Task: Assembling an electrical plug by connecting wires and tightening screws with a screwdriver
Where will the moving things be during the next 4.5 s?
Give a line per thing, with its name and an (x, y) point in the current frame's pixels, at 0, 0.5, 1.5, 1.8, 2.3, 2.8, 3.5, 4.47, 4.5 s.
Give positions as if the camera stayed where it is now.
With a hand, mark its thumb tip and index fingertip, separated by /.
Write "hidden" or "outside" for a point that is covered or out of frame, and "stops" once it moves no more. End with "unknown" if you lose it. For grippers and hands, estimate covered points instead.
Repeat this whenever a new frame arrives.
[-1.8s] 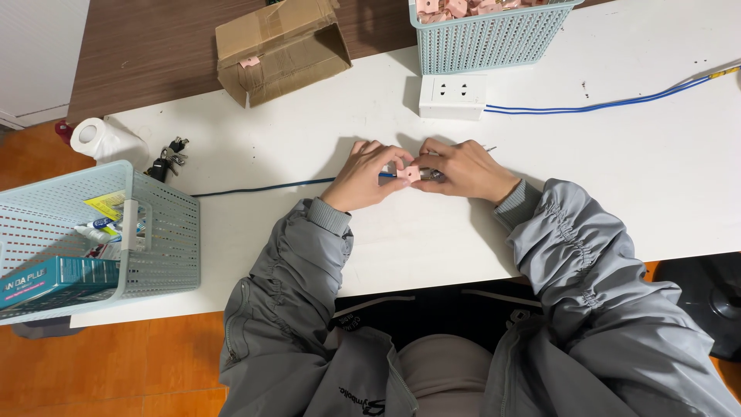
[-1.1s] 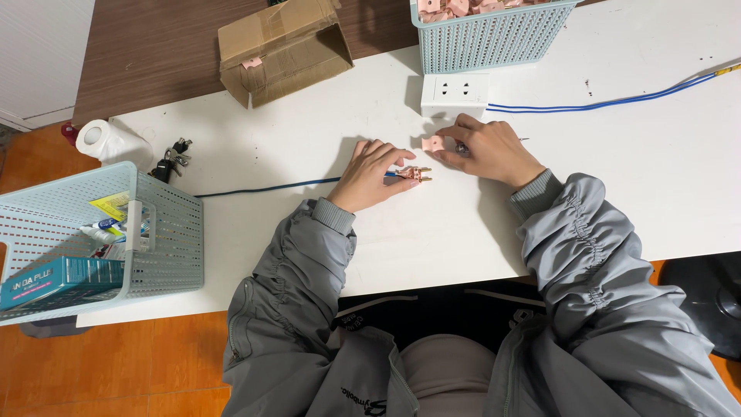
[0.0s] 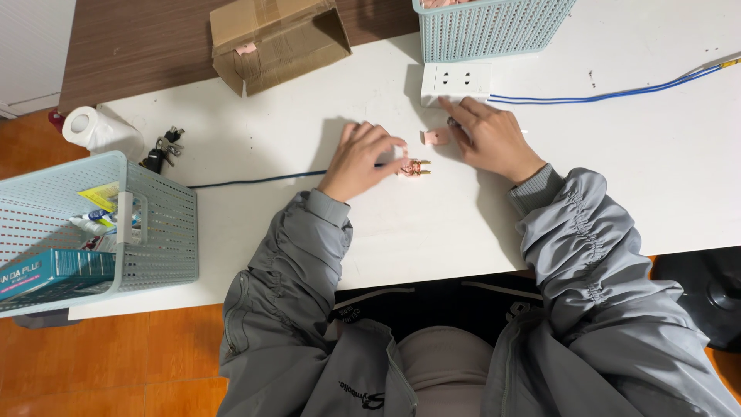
clear-handled screwdriver: (456, 125) (454, 134) (435, 159) stops
small pink cord clamp: (405, 153) (379, 135) stops
left hand: (405, 164)/(402, 149) (379, 142)/(378, 135) (407, 178)/(406, 172) stops
right hand: (452, 132)/(442, 108) (432, 141)/(439, 124) (417, 167)/(423, 158) stops

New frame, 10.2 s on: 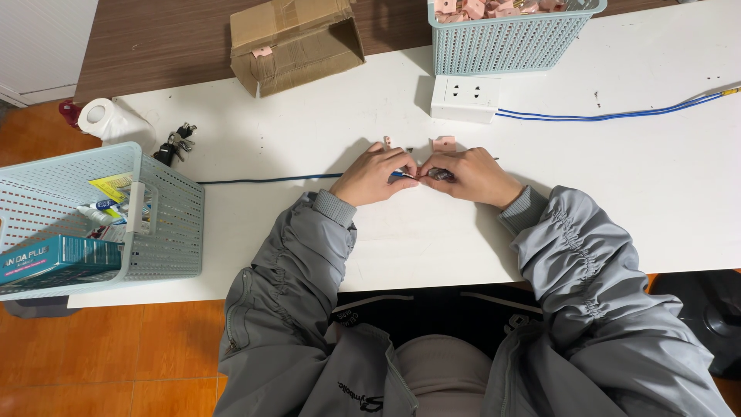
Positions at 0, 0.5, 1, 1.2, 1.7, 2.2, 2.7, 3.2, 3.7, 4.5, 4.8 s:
left hand: (416, 184)/(412, 174) (416, 184)/(413, 174) (416, 185)/(413, 173) (417, 185)/(413, 169) (415, 169)/(416, 162) (416, 174)/(411, 166) (416, 174)/(406, 170) (416, 172)/(410, 166) (412, 168)/(413, 163) (414, 172)/(412, 164) (414, 174)/(410, 166)
right hand: (426, 181)/(428, 173) (424, 184)/(427, 165) (425, 183)/(426, 169) (427, 184)/(431, 161) (427, 183)/(431, 163) (428, 183)/(432, 163) (428, 180)/(431, 172) (425, 182)/(429, 161) stops

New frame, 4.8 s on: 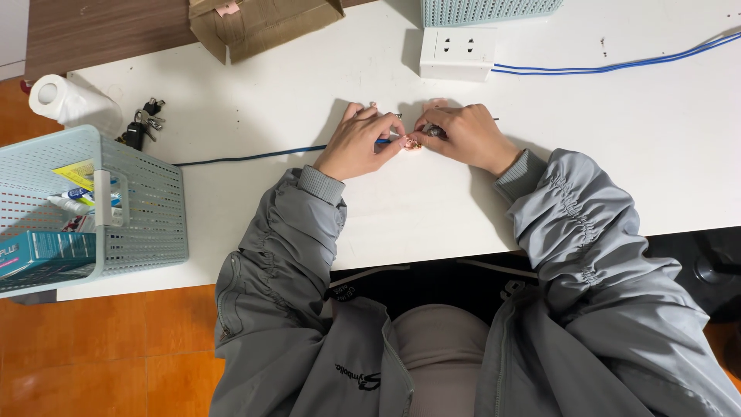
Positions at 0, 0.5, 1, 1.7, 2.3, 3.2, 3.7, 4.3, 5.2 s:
clear-handled screwdriver: (437, 131) (439, 135) (439, 133) (441, 96) (452, 86) (440, 101) stops
left hand: (403, 143)/(398, 134) (403, 138)/(400, 131) (388, 132)/(391, 128) (378, 120)/(377, 104) (421, 148)/(419, 132) (423, 146)/(413, 137) stops
right hand: (413, 140)/(419, 128) (417, 151)/(421, 129) (418, 150)/(423, 129) (447, 104)/(433, 69) (438, 99)/(444, 78) (449, 97)/(436, 71) stops

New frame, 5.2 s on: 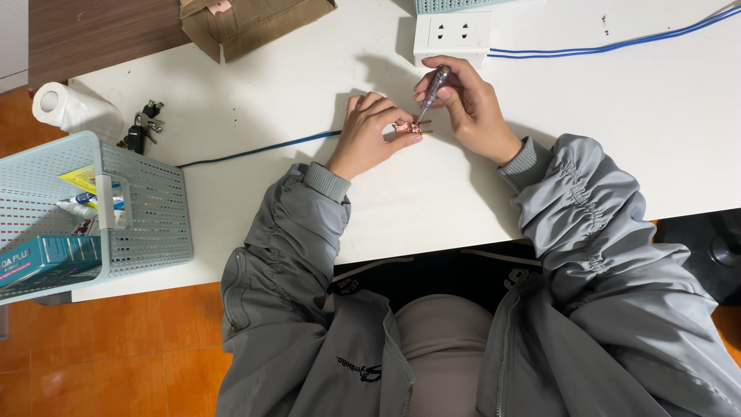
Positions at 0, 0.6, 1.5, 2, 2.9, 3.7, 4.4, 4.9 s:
pink plug cover: (431, 100) (431, 100) (431, 100) (431, 100) (431, 100) (431, 100) (431, 95) (412, 118)
clear-handled screwdriver: (431, 93) (428, 100) (415, 104) (419, 105) (418, 103) (455, 76) (457, 94) (438, 113)
left hand: (420, 137)/(406, 130) (421, 139)/(405, 129) (417, 140)/(409, 123) (417, 140)/(410, 124) (416, 140)/(401, 131) (421, 141)/(411, 122) (386, 108)/(383, 104) (382, 100)/(380, 102)
right hand: (439, 88)/(427, 64) (434, 95)/(419, 76) (416, 100)/(404, 77) (411, 109)/(409, 80) (409, 114)/(402, 84) (448, 85)/(440, 55) (438, 111)/(440, 89) (423, 129)/(423, 109)

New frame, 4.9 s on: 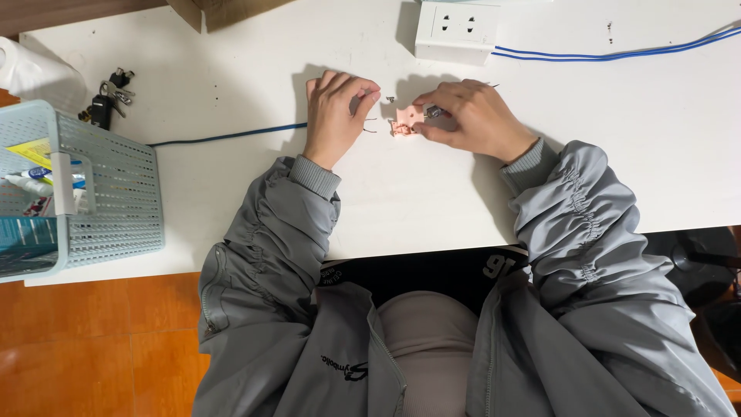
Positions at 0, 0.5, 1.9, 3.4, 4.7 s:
pink plug cover: (409, 115) (405, 123) (405, 120) (346, 54) (386, 84)
pink plug base with prongs: (404, 129) (403, 130) (405, 128) (346, 61) (387, 90)
clear-handled screwdriver: (437, 111) (429, 120) (432, 116) (403, 89) (423, 82)
left hand: (379, 92)/(376, 94) (393, 98)/(382, 99) (408, 124)/(407, 102) (348, 66)/(344, 52) (381, 91)/(391, 82)
right hand: (419, 127)/(421, 105) (413, 134)/(411, 113) (413, 134)/(415, 109) (383, 98)/(386, 88) (394, 90)/(398, 71)

